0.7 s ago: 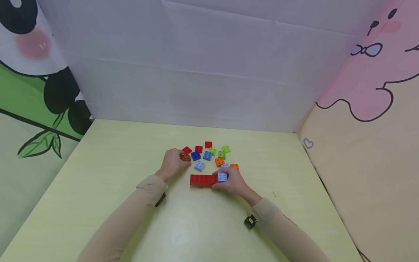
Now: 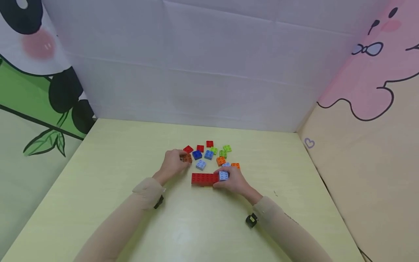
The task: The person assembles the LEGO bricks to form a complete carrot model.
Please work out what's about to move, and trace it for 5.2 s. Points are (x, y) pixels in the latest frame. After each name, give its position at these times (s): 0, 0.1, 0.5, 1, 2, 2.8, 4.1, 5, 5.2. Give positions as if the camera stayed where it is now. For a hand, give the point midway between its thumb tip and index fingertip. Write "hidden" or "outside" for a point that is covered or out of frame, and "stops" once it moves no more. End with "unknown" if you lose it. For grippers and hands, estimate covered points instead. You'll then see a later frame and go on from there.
brown square brick: (187, 158) (188, 159) (189, 161) (193, 170) (196, 175) stops
left hand: (183, 158) (184, 159) (186, 161) (189, 170) (194, 175) (195, 176) (195, 176) (196, 176) (199, 178)

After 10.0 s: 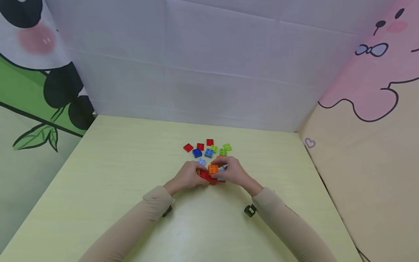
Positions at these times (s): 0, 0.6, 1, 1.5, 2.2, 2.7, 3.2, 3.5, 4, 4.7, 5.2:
left hand: (203, 177) (205, 178) (205, 177) (205, 177) (205, 178) (206, 178) (206, 178) (206, 178) (204, 176) (195, 159) (197, 161)

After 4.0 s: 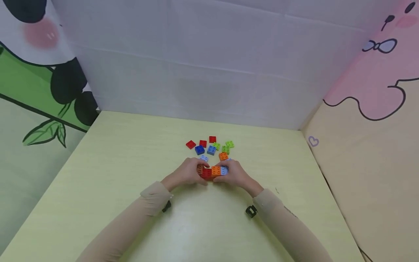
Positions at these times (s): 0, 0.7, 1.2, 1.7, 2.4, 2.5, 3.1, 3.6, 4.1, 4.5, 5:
light blue square brick: (204, 159) (204, 159) (204, 160) (203, 160) (202, 160) (201, 161) (209, 159) (210, 167) stops
left hand: (204, 173) (196, 157) (198, 159) (199, 160) (197, 160) (196, 160) (205, 159) (206, 168) stops

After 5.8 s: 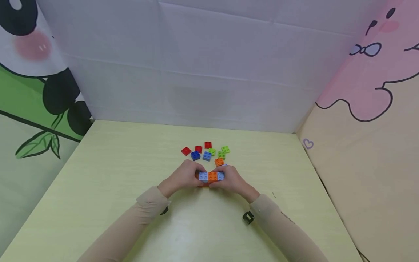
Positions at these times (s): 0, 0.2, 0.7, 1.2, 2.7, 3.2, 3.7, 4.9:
right hand: (204, 179) (204, 179) (204, 179) (204, 179) (218, 163) (219, 168) (219, 170) (220, 163)

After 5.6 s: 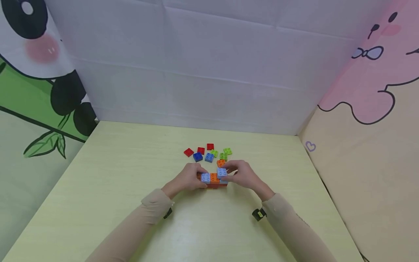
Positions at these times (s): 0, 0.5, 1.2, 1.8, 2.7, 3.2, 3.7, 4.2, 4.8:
left hand: (203, 180) (203, 180) (203, 180) (203, 180) (203, 180) (203, 180) (203, 180) (202, 180) (202, 168)

